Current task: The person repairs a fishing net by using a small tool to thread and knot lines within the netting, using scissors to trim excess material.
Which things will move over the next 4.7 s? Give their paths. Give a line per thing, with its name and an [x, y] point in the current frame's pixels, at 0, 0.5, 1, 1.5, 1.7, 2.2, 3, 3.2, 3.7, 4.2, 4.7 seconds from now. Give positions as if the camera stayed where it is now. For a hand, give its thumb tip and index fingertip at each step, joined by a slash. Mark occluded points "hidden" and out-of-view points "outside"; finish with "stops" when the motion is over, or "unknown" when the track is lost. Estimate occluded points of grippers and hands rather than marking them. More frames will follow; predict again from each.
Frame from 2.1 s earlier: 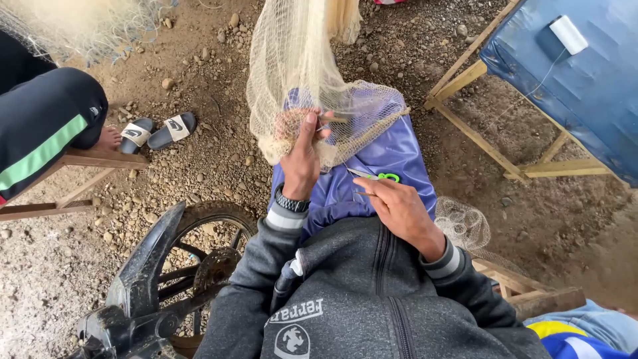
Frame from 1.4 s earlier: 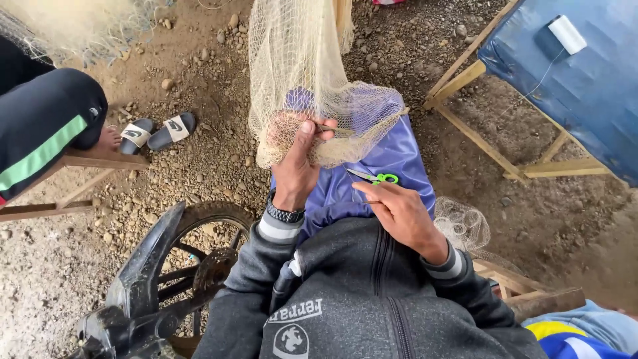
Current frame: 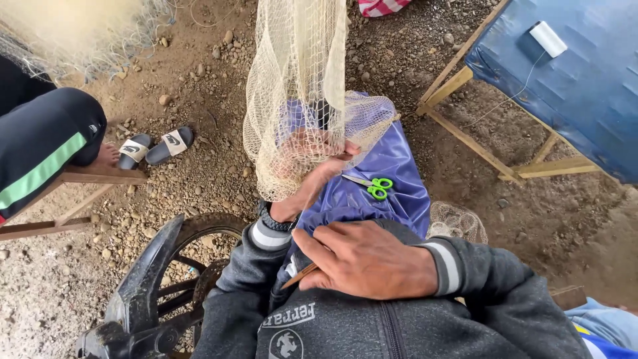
cream fishing net: [304, 105] [291, 105] [292, 104] [289, 104] [290, 102] [295, 109] [299, 108] [302, 107] [299, 108] [290, 108] [287, 105]
brown netting needle: [301, 275] [351, 126] [327, 138] [320, 143] [298, 154] [311, 205] [325, 263] [310, 280] [402, 108] [326, 141] hidden
thin pale gauge stick: hidden [333, 172] [332, 169] [334, 170] [333, 166] [331, 155] [335, 164] [333, 157] [334, 172] [333, 174] [331, 178]
left hand: [340, 188]/[352, 166] [303, 152]/[319, 155] [300, 156]/[315, 159] [305, 158]/[316, 159] [310, 155]/[320, 156] [308, 150]/[327, 150] [309, 163]/[329, 160] [312, 177]/[350, 159] [306, 158]/[326, 164] stops
right hand: [298, 292]/[296, 232] [360, 119]/[365, 111] [331, 130]/[331, 126] [341, 145]/[326, 128] [344, 161]/[306, 128] [390, 217]/[372, 200] [326, 245]/[306, 233] [305, 286]/[294, 243] [388, 101]/[389, 101] [336, 132]/[335, 129] [341, 194]/[315, 143]

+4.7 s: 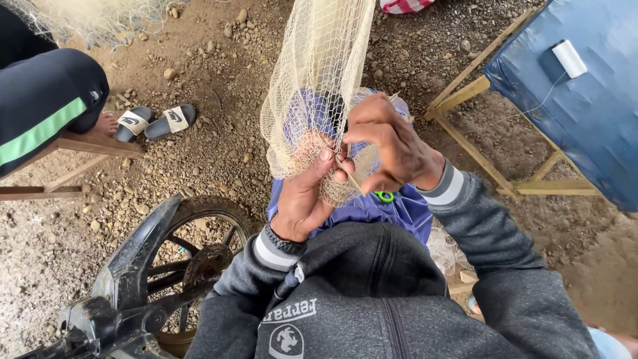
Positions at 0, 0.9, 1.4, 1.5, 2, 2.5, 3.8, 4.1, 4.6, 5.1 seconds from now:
cream fishing net: [313, 94] [315, 92] [321, 94] [316, 93] [316, 94] [320, 93] [326, 96] [321, 98] [321, 96] [313, 94]
brown netting needle: hidden hidden hidden hidden hidden hidden [339, 236] [333, 258] [366, 188] [404, 105]
thin pale gauge stick: [349, 175] hidden hidden hidden [348, 158] hidden [354, 159] [348, 164] [345, 165] [342, 149]
left hand: [329, 154]/[341, 159] [326, 142]/[323, 154] [335, 153]/[346, 144] [331, 148]/[340, 141] [328, 140]/[339, 152] [332, 154]/[347, 145] [336, 149]/[355, 151] [323, 153]/[342, 154] [325, 153]/[345, 149] [313, 144]/[340, 147]
right hand: [366, 194]/[343, 138] [325, 151]/[324, 142] [341, 160]/[336, 161] [343, 169]/[344, 149] [343, 243]/[329, 234] [336, 178]/[339, 184] [350, 215]/[338, 198] [335, 224]/[319, 216] [405, 142]/[398, 141] [385, 84]/[380, 84]

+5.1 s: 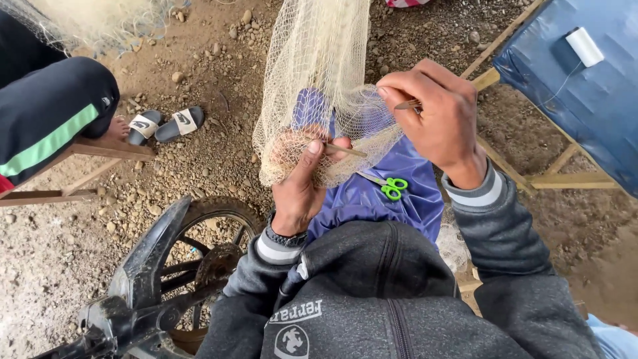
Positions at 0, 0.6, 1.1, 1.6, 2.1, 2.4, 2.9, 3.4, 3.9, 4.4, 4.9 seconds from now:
cream fishing net: [315, 96] [319, 93] [319, 91] [319, 93] [318, 93] [318, 93] [319, 93] [319, 95] [319, 93] [332, 94] [327, 91]
brown netting needle: [407, 105] [400, 99] [339, 124] [339, 132] [339, 133] [340, 134] [339, 137] [308, 154] [585, 246] [447, 251] [365, 253]
thin pale gauge stick: [345, 150] [345, 145] [340, 160] [339, 162] [339, 165] [339, 165] [340, 166] [343, 154] [346, 141] [352, 140] [359, 151]
left hand: [316, 145]/[343, 148] [318, 139]/[337, 136] [305, 144]/[324, 145] [306, 150]/[324, 152] [307, 149]/[326, 154] [309, 150]/[327, 154] [311, 149]/[328, 156] [330, 149]/[344, 145] [319, 137]/[342, 138] [334, 130]/[353, 129] [332, 152]/[359, 145]
right hand: [387, 83]/[382, 83] [374, 77]/[374, 79] [341, 115]/[340, 123] [345, 123]/[340, 128] [347, 125]/[342, 129] [344, 126]/[340, 129] [344, 131]/[340, 134] [333, 162]/[314, 129] [600, 257]/[585, 255] [378, 207]/[366, 192] [371, 243]/[352, 225]

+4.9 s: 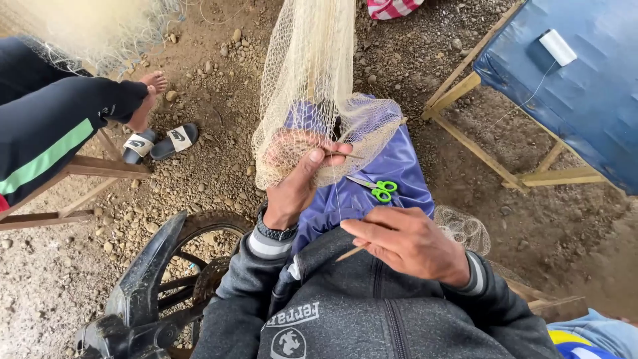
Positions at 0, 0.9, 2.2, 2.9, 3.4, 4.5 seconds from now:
brown netting needle: [352, 252] [404, 189] [346, 150] hidden hidden [349, 243]
thin pale gauge stick: [344, 155] [327, 147] [333, 179] [337, 171] [339, 166] [349, 169]
left hand: [318, 157]/[343, 149] [302, 149]/[321, 139] [312, 166]/[326, 169] [322, 167]/[342, 168] [321, 160]/[341, 162] [331, 171]/[349, 173]
right hand: [358, 242]/[339, 226] [404, 194]/[389, 168] [355, 143]/[353, 137] [314, 173]/[297, 161] [350, 210]/[337, 191] [349, 215]/[331, 206]

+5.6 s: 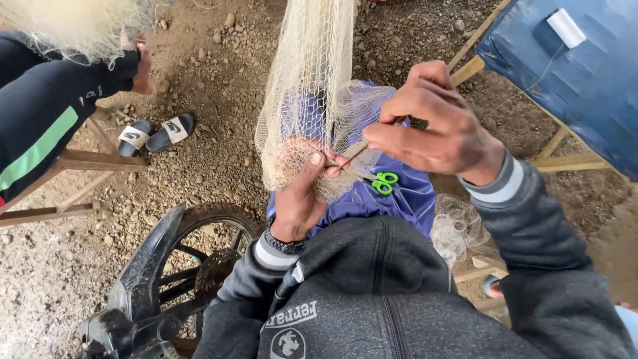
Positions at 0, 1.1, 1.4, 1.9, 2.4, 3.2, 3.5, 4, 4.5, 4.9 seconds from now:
cream fishing net: [311, 96] [300, 99] [301, 100] [300, 102] [305, 102] [307, 97] [300, 99] stops
brown netting needle: [357, 154] [340, 139] [337, 144] [319, 158] [356, 157] [424, 156] [350, 186] [334, 218] [345, 174] [324, 255]
thin pale gauge stick: [345, 169] [340, 176] [342, 181] [341, 181] [340, 175] [337, 165] [334, 162] [339, 168] [331, 167] [336, 171]
right hand: [369, 144]/[368, 134] [352, 124]/[349, 120] [347, 134]/[343, 132] [328, 164]/[331, 149] [312, 222]/[324, 222] [419, 182]/[395, 182] [353, 194]/[346, 170] [338, 208]/[323, 200] [360, 191]/[345, 182] [323, 234]/[308, 228]

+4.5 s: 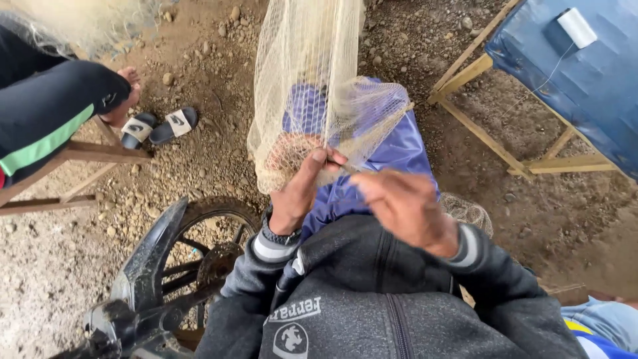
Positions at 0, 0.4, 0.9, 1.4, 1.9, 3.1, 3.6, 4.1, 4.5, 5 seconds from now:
cream fishing net: [309, 98] [306, 97] [307, 93] [306, 92] [285, 88] [289, 90] [293, 90] [299, 94] [306, 93] [311, 93]
brown netting needle: [352, 171] [329, 252] [338, 237] [367, 151] [412, 19] [315, 118] [300, 140] [344, 175] [372, 198] [359, 245]
thin pale gauge stick: [338, 164] [342, 168] [344, 156] [336, 164] [299, 140] [313, 146] [324, 147] [334, 147] [337, 140] [347, 153]
left hand: [317, 157]/[343, 160] [317, 157]/[337, 160] [317, 152]/[336, 148] [309, 152]/[329, 150] [267, 146]/[299, 136] [286, 139]/[310, 138] [317, 145]/[321, 129] [305, 143]/[332, 136] [318, 137]/[337, 130] [341, 165]/[362, 147]
right hand: [367, 188]/[352, 179] [329, 231]/[314, 225] [335, 216]/[318, 209] [371, 173]/[351, 168] [402, 50]/[369, 46] [325, 113]/[319, 113] [300, 136]/[285, 134] [453, 180]/[441, 161] [377, 191]/[360, 177] [362, 220]/[338, 212]

